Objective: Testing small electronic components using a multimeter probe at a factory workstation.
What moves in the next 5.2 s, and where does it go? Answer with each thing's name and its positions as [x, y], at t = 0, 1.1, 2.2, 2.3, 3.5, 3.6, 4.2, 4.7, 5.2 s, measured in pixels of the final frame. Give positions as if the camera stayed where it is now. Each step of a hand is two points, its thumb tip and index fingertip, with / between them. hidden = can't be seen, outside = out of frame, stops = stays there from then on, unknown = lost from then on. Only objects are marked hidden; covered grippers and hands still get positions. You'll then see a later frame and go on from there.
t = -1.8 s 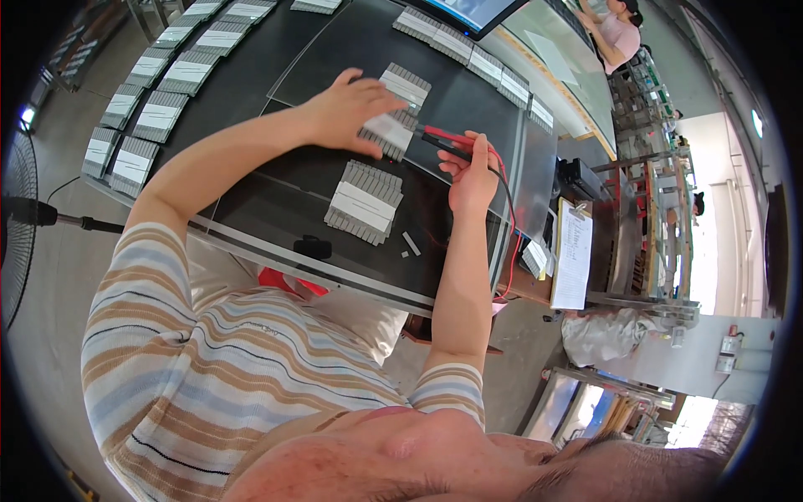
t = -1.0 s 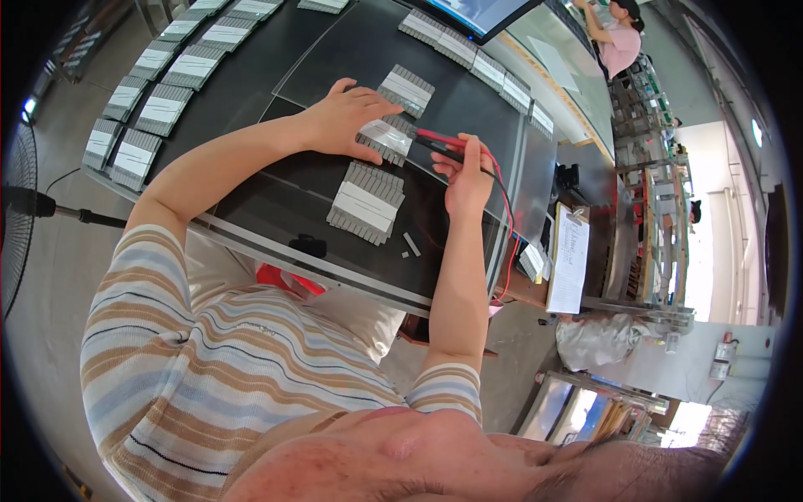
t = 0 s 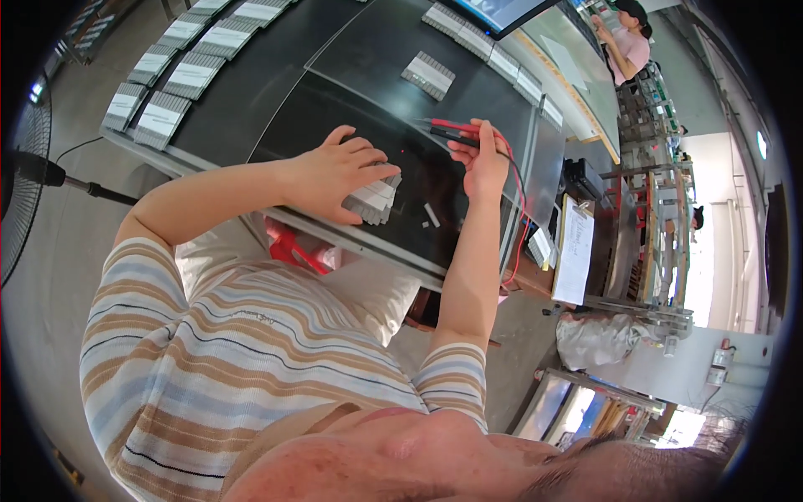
red and black test probes: [457, 133] [384, 265] [396, 256] [396, 256] [402, 249] [407, 224] [480, 123] [457, 126] [464, 125]
stack of gray striped cell plates: [369, 195] [330, 235] [312, 32] [318, 25] [340, 5] [338, 3] stops
gray striped cell plate: [428, 75] [428, 75] [428, 75] [428, 75] [428, 75] [428, 75] [428, 78] [413, 109] [401, 142]
left hand: [354, 217]/[395, 169] [314, 264]/[366, 220] [296, 55]/[339, 8] [304, 49]/[341, 5] [322, 15]/[341, 7] [335, 20]/[355, 6] [407, 89]/[433, 55] [392, 125]/[425, 86] [375, 156]/[414, 114]
right hand: [489, 122]/[473, 122] [412, 258]/[399, 253] [431, 254]/[416, 245] [429, 253]/[413, 246] [438, 242]/[423, 235] [464, 222]/[446, 218] [514, 131]/[503, 124] [488, 121]/[473, 119] [503, 127]/[487, 122]

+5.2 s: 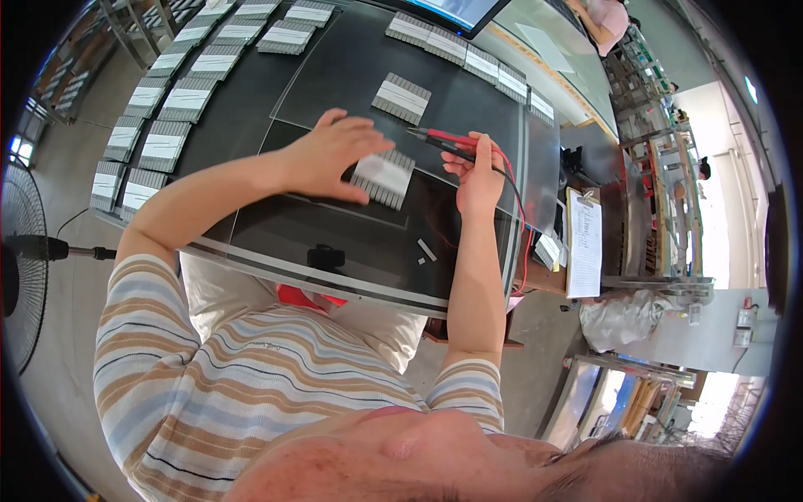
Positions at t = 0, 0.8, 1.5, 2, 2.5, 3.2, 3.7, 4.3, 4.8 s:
red and black test probes: [445, 143] [448, 143] [442, 141] [445, 142] [440, 144] [450, 141] [446, 143] [429, 146] [438, 145]
stack of gray striped cell plates: [409, 29] [409, 29] [409, 29] [409, 29] [409, 29] [409, 29] [409, 29] [405, 32] [386, 109]
gray striped cell plate: [383, 176] [365, 209] [365, 209] hidden hidden hidden hidden hidden hidden
gray striped cell plate: [401, 98] [400, 108] [384, 149] [365, 212] [365, 212] [365, 212] hidden hidden hidden
gray striped cell plate: hidden hidden [402, 98] [402, 98] [399, 137] [382, 170] [361, 212] stops
left hand: [359, 196]/[390, 144] [384, 128]/[406, 82] [371, 171]/[392, 118] [376, 161]/[389, 115] [374, 169]/[381, 135] [366, 188]/[390, 139] [355, 193]/[380, 153] [406, 51]/[407, 28] [370, 133]/[388, 101]
right hand: [487, 138]/[470, 136] [484, 138]/[465, 135] [478, 137]/[463, 135] [480, 137]/[465, 135] [470, 135]/[456, 135] [484, 138]/[467, 134] [480, 136]/[462, 135] [464, 138]/[449, 137] [469, 135]/[453, 137]

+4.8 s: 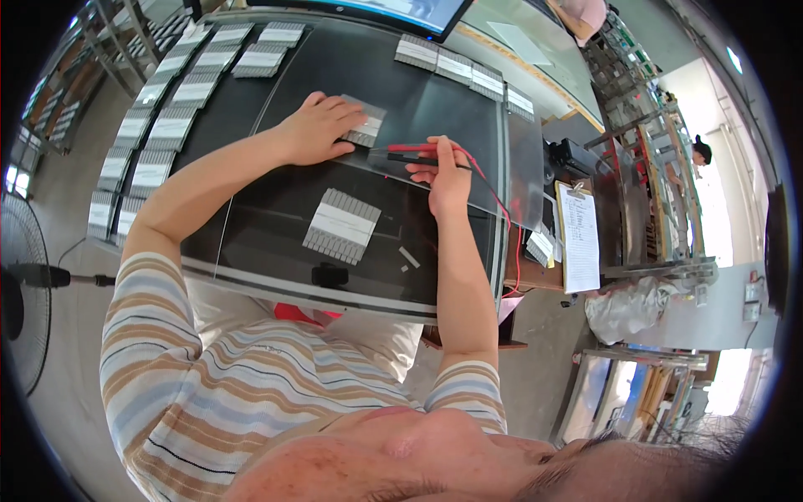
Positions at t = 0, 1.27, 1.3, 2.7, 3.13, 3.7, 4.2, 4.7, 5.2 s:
red and black test probes: [414, 153] [413, 152] [412, 152] [394, 162] [399, 162] [425, 147] [417, 148] [427, 145] [437, 144]
stack of gray striped cell plates: [359, 122] [355, 98] stops
gray striped cell plate: hidden [366, 156] [365, 157] hidden [346, 171] [345, 220] [341, 227] stops
gray striped cell plate: hidden hidden hidden [369, 140] [369, 140] [369, 140] [367, 145] [375, 150] [358, 185]
left hand: [347, 147]/[362, 114] [354, 176]/[372, 126] [354, 176]/[372, 127] unknown
right hand: [444, 139]/[429, 143] [444, 137]/[430, 139] [444, 137]/[430, 139] [424, 141]/[411, 145] [432, 141]/[417, 143] [455, 136]/[441, 136] [444, 136]/[432, 136] [463, 136]/[448, 136] [473, 137]/[456, 137]

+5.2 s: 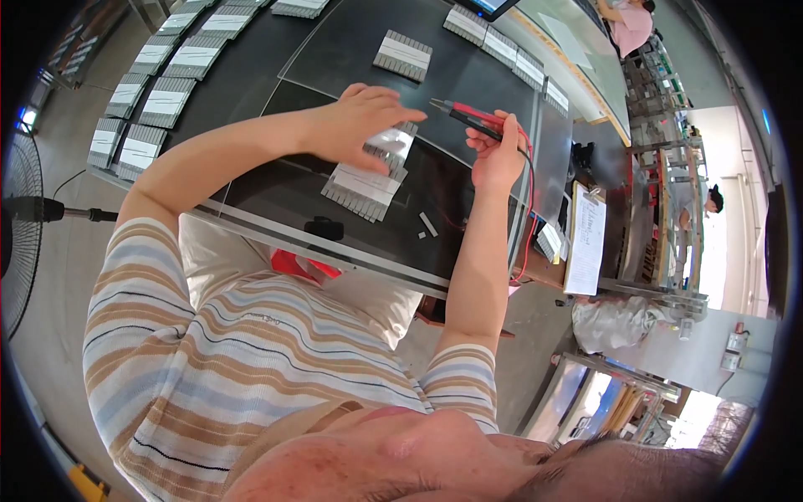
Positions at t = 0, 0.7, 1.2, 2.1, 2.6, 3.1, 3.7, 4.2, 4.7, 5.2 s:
red and black test probes: [474, 118] [468, 120] [458, 120] [443, 120] [455, 116] [449, 118] stops
gray striped cell plate: [388, 143] [364, 182] [364, 182] [364, 182] hidden hidden hidden hidden hidden hidden
gray striped cell plate: [403, 55] [403, 55] [401, 59] [396, 112] [367, 181] [363, 182] [363, 182] hidden hidden hidden
gray striped cell plate: hidden hidden hidden [402, 56] [402, 56] [402, 57] [395, 112] [368, 180] stops
gray striped cell plate: hidden hidden hidden hidden hidden hidden [401, 56] [401, 56] [400, 57] [395, 111]
left hand: [379, 169]/[421, 121] [381, 135]/[414, 84] [386, 76]/[409, 31] [380, 131]/[406, 84] [346, 189]/[380, 131] [387, 78]/[403, 33] [379, 132]/[402, 84] [345, 206]/[379, 143] [386, 75]/[403, 31] [379, 130]/[403, 81]
right hand: [512, 119]/[494, 115] [507, 119]/[488, 115] [498, 117]/[480, 114] [475, 112]/[461, 111] [492, 113]/[474, 110] unknown

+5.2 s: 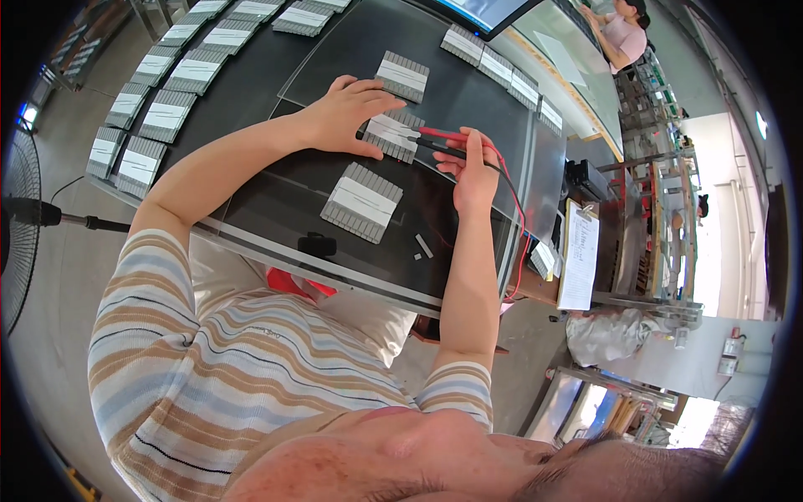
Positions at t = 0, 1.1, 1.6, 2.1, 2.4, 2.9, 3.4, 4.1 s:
gray striped cell plate: [393, 133] [363, 201] [363, 201] [363, 201] [363, 201] hidden hidden hidden
gray striped cell plate: [401, 77] [401, 77] [392, 109] [387, 132] [384, 141] [363, 202] stops
gray striped cell plate: hidden hidden hidden [404, 76] [404, 76] [404, 76] [396, 113] [386, 145]
left hand: [377, 151]/[402, 103] [382, 121]/[400, 75] [382, 125]/[406, 79] [374, 152]/[398, 103] [368, 164]/[394, 113] [383, 129]/[401, 81] [385, 130]/[409, 84] [369, 171]/[394, 118]

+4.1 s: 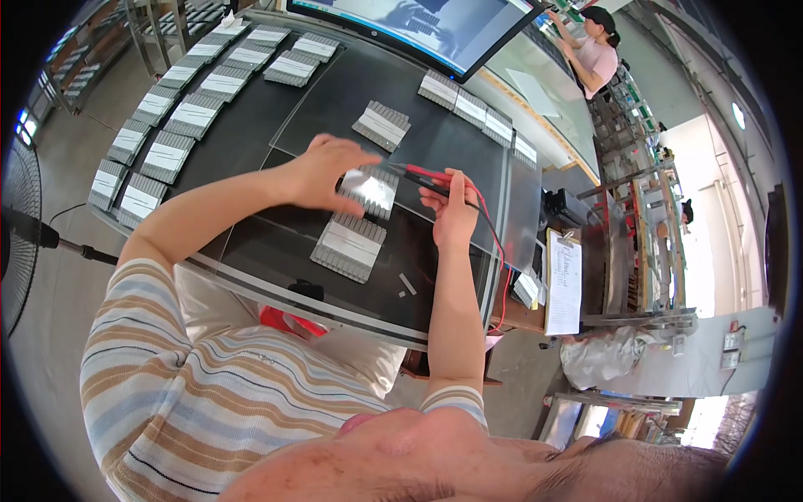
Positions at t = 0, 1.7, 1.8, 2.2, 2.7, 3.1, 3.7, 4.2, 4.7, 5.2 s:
red and black test probes: [429, 178] hidden [424, 178] [427, 178] [430, 179] [414, 183] [428, 178] [419, 180] stops
gray striped cell plate: [369, 190] [348, 242] [348, 242] [348, 242] [348, 242] [348, 242] hidden hidden hidden hidden
gray striped cell plate: [381, 125] [366, 171] [365, 169] [367, 163] [376, 168] [366, 195] [351, 239] stops
gray striped cell plate: hidden hidden hidden hidden hidden [371, 138] [371, 138] [370, 139] [370, 182] [367, 183]
left hand: [354, 214]/[376, 163] [355, 191]/[374, 149] [353, 190]/[375, 147] [353, 183]/[376, 141] [363, 188]/[389, 143] unknown

